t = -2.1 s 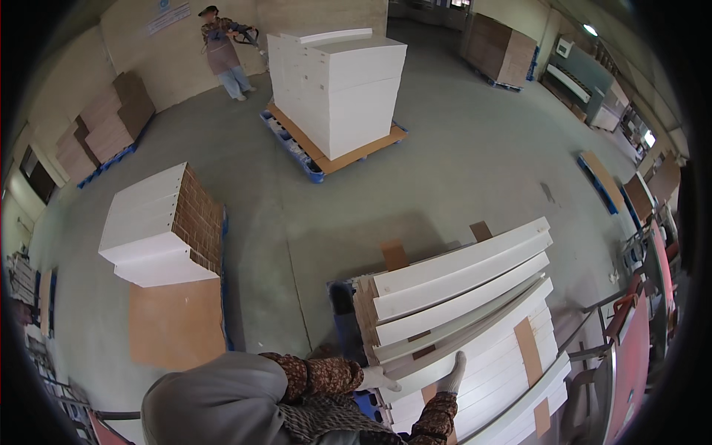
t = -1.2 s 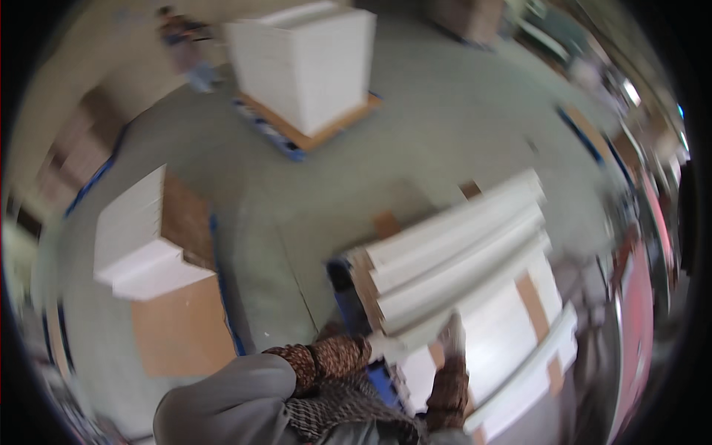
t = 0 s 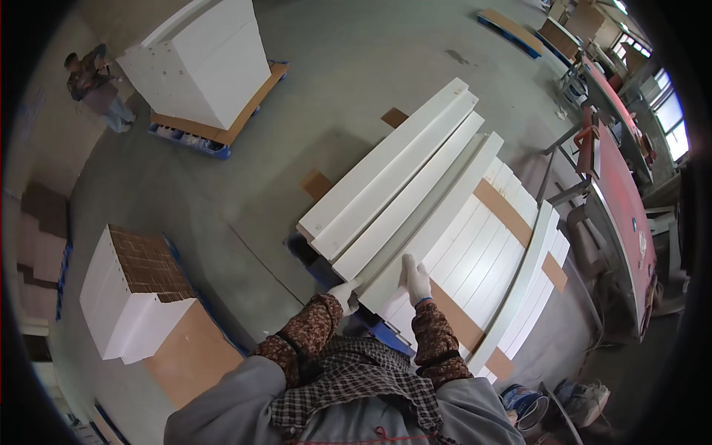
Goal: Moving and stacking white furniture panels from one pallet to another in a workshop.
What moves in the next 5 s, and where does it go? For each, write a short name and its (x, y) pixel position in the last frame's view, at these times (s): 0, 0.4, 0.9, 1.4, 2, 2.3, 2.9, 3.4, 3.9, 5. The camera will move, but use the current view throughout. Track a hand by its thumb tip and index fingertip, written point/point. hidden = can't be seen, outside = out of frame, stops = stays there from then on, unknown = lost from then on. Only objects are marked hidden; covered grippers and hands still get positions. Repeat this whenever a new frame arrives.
long white panel: (438, 220) (442, 217) (453, 210) (453, 210) (453, 210) (453, 210) (445, 217) (441, 212) (434, 203) hidden
long white panel with end holes: (421, 217) (419, 212) (428, 209) (436, 209) (416, 192) (417, 189) (415, 188) (414, 191) (410, 185) hidden
long white panel: (383, 155) (383, 155) (383, 155) (383, 155) (383, 155) (383, 155) (387, 152) (395, 149) (396, 149) (418, 195)
left hand: (357, 280)/(356, 288) (346, 282)/(347, 295) (362, 287)/(356, 303) (370, 305)/(369, 297) (338, 274)/(339, 274) (336, 266)/(336, 265) (324, 244)/(304, 218) (339, 231)/(320, 197) (335, 225)/(320, 200) (364, 281)/(348, 259)
right hand: (407, 258)/(408, 265) (407, 255)/(404, 266) (405, 253)/(398, 258) (393, 251)/(397, 258) (369, 236)/(390, 241) (372, 232)/(389, 236) (426, 239)/(425, 241) (408, 234)/(411, 237) (396, 233)/(405, 230) (396, 228)/(406, 219)

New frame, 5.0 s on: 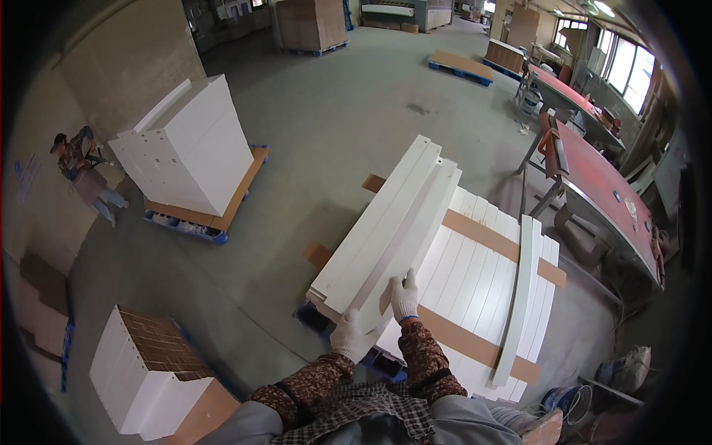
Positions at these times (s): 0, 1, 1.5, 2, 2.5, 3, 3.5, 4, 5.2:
long white panel: (384, 226) (384, 226) (384, 222) (388, 220) (389, 224) (409, 251) (416, 253) (412, 250) (410, 242)
left hand: (377, 330)/(359, 314) (351, 317)/(350, 318) (350, 300)/(334, 299) (355, 301)/(334, 264) (362, 305)/(339, 267) (380, 346)/(360, 306) (369, 331)/(344, 309) (355, 322)/(355, 328) (372, 346)/(367, 335)
right hand: (396, 278)/(404, 269) (389, 286)/(399, 279) (388, 287)/(400, 276) (385, 286)/(398, 276) (385, 284)/(395, 277) (397, 291)/(396, 292) (404, 289)/(413, 283) (408, 281)/(415, 279) (389, 290)/(397, 287)

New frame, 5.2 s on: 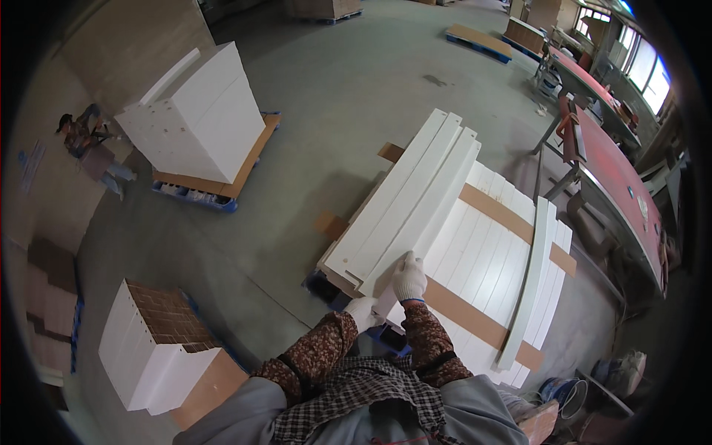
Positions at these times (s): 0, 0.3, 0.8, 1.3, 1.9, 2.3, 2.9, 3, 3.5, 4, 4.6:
long white panel: (384, 187) (384, 187) (389, 181) (389, 182) (388, 183) (389, 182) (395, 182) (392, 181) (425, 221) stops
left hand: (380, 319)/(376, 308) (378, 302)/(377, 304) (364, 274)/(339, 237) (363, 276)/(339, 236) (361, 280)/(329, 242) (361, 277)/(330, 245) (351, 253)/(337, 249) (351, 251)/(339, 254) (376, 289)/(370, 299) (385, 314)/(367, 314) (377, 306)/(377, 306)
right hand: (400, 262)/(408, 259) (396, 256)/(405, 251) (398, 259)/(408, 251) (397, 260)/(407, 253) (395, 259)/(407, 252) (395, 259)/(408, 249) (396, 258)/(406, 253) (396, 259)/(410, 248) (416, 253)/(422, 242) (420, 263)/(426, 250) (410, 269)/(420, 262)

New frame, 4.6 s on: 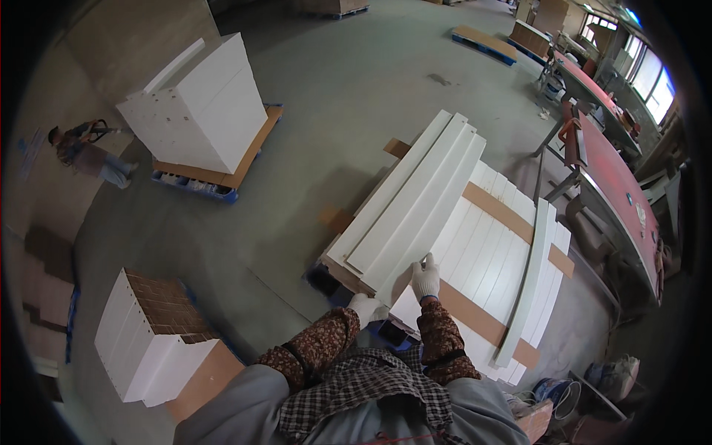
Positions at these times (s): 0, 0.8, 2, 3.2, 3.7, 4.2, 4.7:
left hand: (381, 300)/(380, 300) (383, 287)/(369, 266) (386, 308)/(381, 290) (383, 292)/(377, 294) (389, 300)/(382, 296) (384, 267)/(377, 270) (370, 250)/(371, 254)
right hand: (415, 264)/(424, 258) (406, 275)/(415, 269) (423, 256)/(429, 250) (421, 266)/(422, 267) stops

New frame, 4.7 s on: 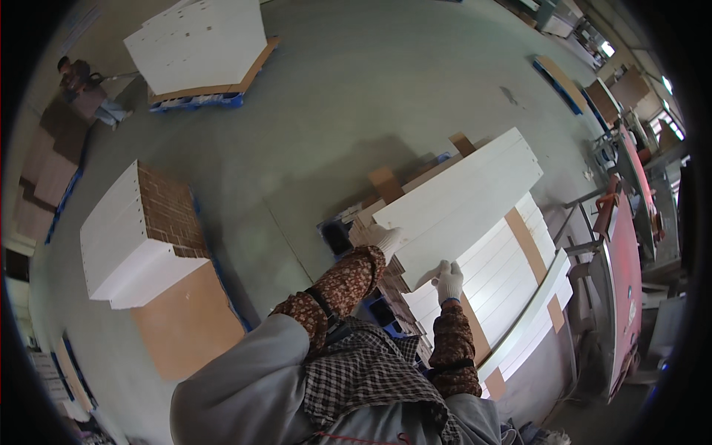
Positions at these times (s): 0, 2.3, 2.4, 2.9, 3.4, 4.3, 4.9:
left hand: (405, 227)/(403, 230) (406, 218)/(393, 228) (400, 217)/(377, 215) (382, 254)/(384, 202) (389, 256)/(390, 203) (417, 239)/(405, 209) (408, 231)/(404, 207)
right hand: (445, 261)/(439, 265) (437, 275)/(426, 271) (438, 267)/(425, 266) (434, 263)/(423, 264) (435, 262)/(425, 264) (444, 268)/(448, 258) (436, 271)/(444, 257)

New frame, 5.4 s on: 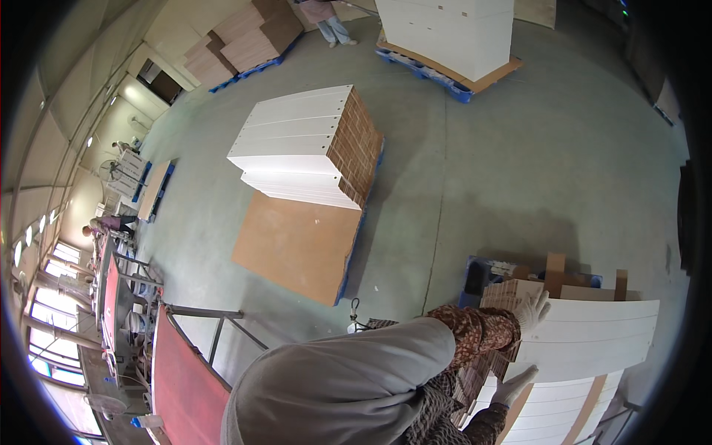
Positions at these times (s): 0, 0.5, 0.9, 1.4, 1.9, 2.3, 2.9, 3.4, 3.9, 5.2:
right hand: (534, 374)/(532, 365) (528, 374)/(534, 366) (530, 374)/(533, 366) (527, 374)/(531, 370) (522, 367)/(532, 367) (524, 372)/(537, 369) (509, 368)/(532, 368) (529, 373)/(534, 367) stops

